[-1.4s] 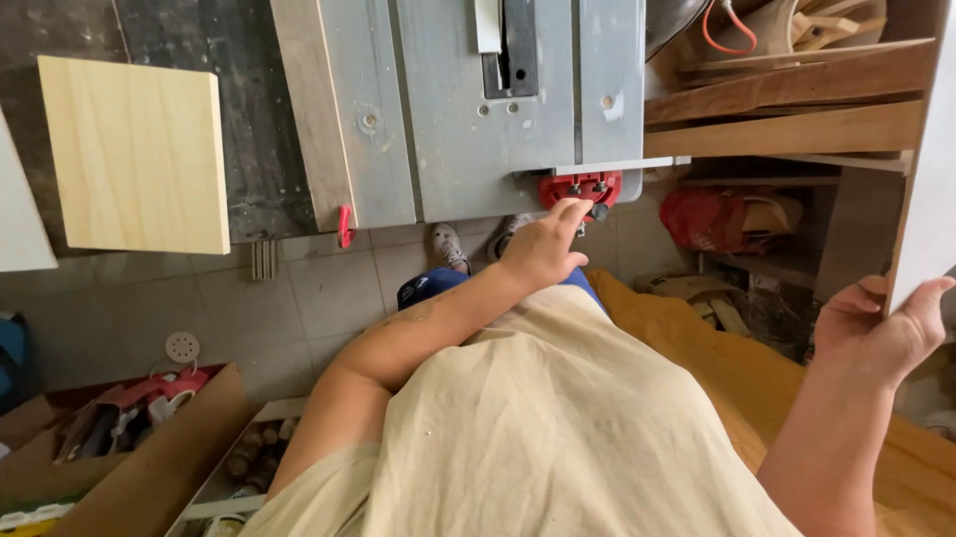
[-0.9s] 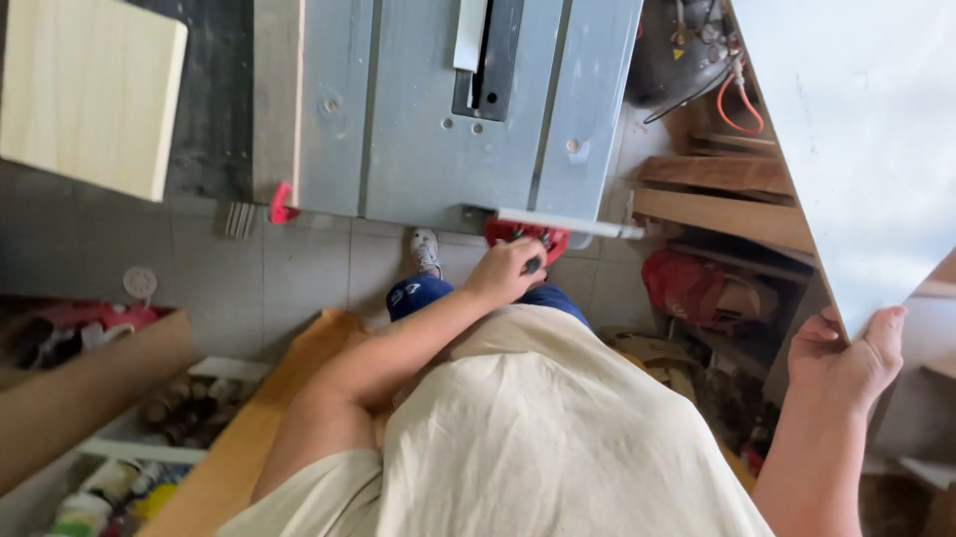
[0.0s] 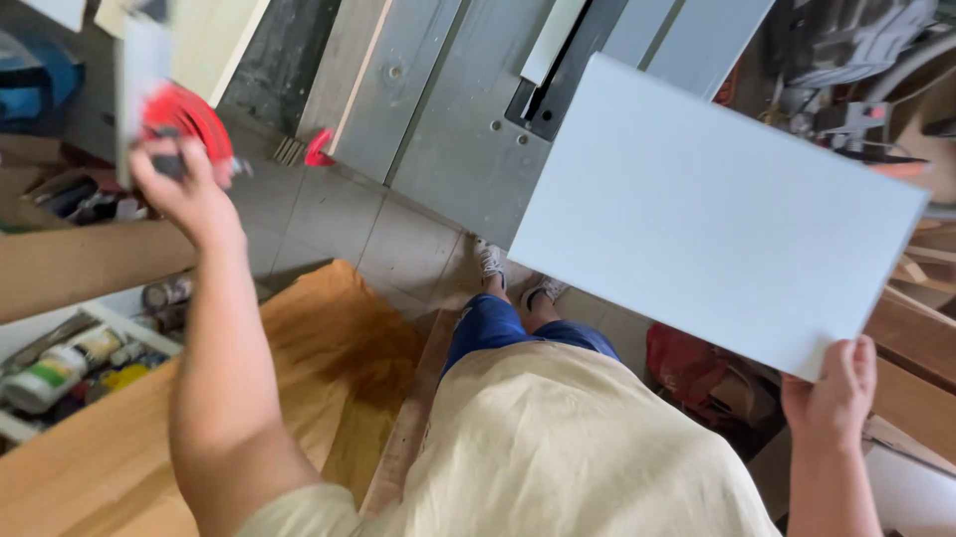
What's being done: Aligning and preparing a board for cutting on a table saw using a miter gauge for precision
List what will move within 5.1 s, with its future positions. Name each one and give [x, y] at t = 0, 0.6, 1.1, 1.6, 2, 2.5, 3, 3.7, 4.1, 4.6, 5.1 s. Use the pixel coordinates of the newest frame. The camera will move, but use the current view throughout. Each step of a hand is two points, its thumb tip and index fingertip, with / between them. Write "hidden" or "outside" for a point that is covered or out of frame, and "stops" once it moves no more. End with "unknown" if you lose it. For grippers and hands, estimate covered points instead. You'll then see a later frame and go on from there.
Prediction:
white rectangular board: [717, 216] [656, 234] [638, 207] [615, 205] [617, 192] [622, 183] [623, 184] [624, 176] [624, 171] [628, 163] [633, 152]
red miter gauge with metal fence: [176, 131] [201, 59] stops
left hand: [193, 147]/[178, 152] [388, 150]/[374, 143] [568, 291]/[596, 252] [572, 265]/[582, 243] [573, 253]/[585, 231] [567, 245]/[584, 224] [577, 246]/[585, 226] [577, 238]/[587, 219] [578, 234]/[588, 216] [581, 228]/[591, 211] [587, 218]/[596, 200]
right hand: [840, 338]/[837, 328] [758, 334]/[751, 334] [724, 288]/[743, 288] [565, 205]/[603, 122] [565, 193]/[606, 105] unknown

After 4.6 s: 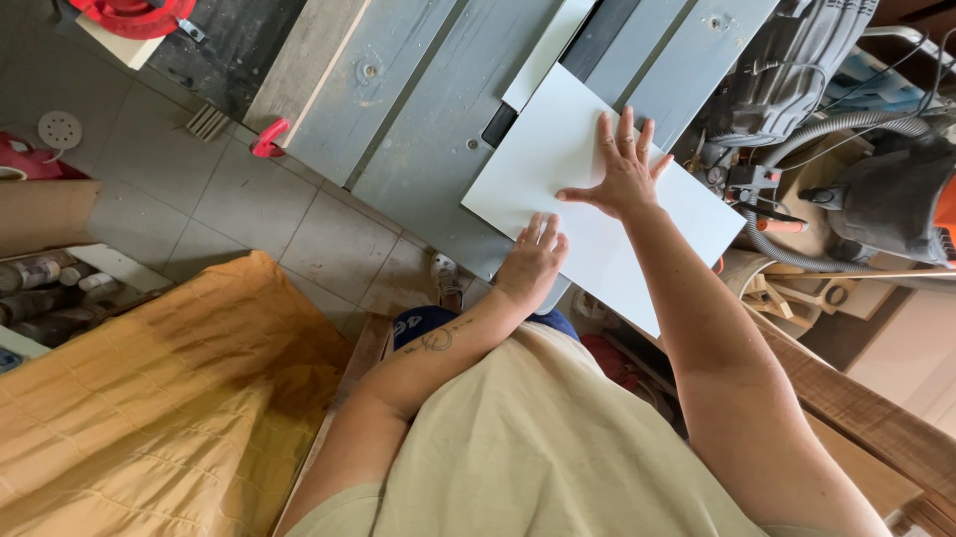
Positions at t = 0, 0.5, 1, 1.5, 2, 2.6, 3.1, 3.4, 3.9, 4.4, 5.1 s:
white rectangular board: [602, 200] [608, 191] [617, 180] [625, 167] [633, 155] [644, 140] [653, 128] [657, 121] [662, 109] [667, 101] [672, 127]
left hand: [551, 256]/[561, 240] [557, 246]/[567, 230] [559, 241]/[574, 221] [565, 230]/[581, 211] [572, 221]/[590, 200] [581, 208]/[599, 187] [589, 197]/[606, 178] [592, 191]/[609, 173] [598, 185]/[615, 164] [605, 175]/[620, 157] [609, 195]/[626, 173]
right hand: [553, 192]/[603, 114] [558, 184]/[610, 104] [570, 179]/[622, 92] [578, 167]/[630, 81] [588, 155]/[640, 67] [599, 140]/[653, 51] [604, 129]/[661, 39] [608, 122]/[666, 32] [613, 111]/[675, 21] [617, 100]/[681, 10] [622, 125]/[678, 36]

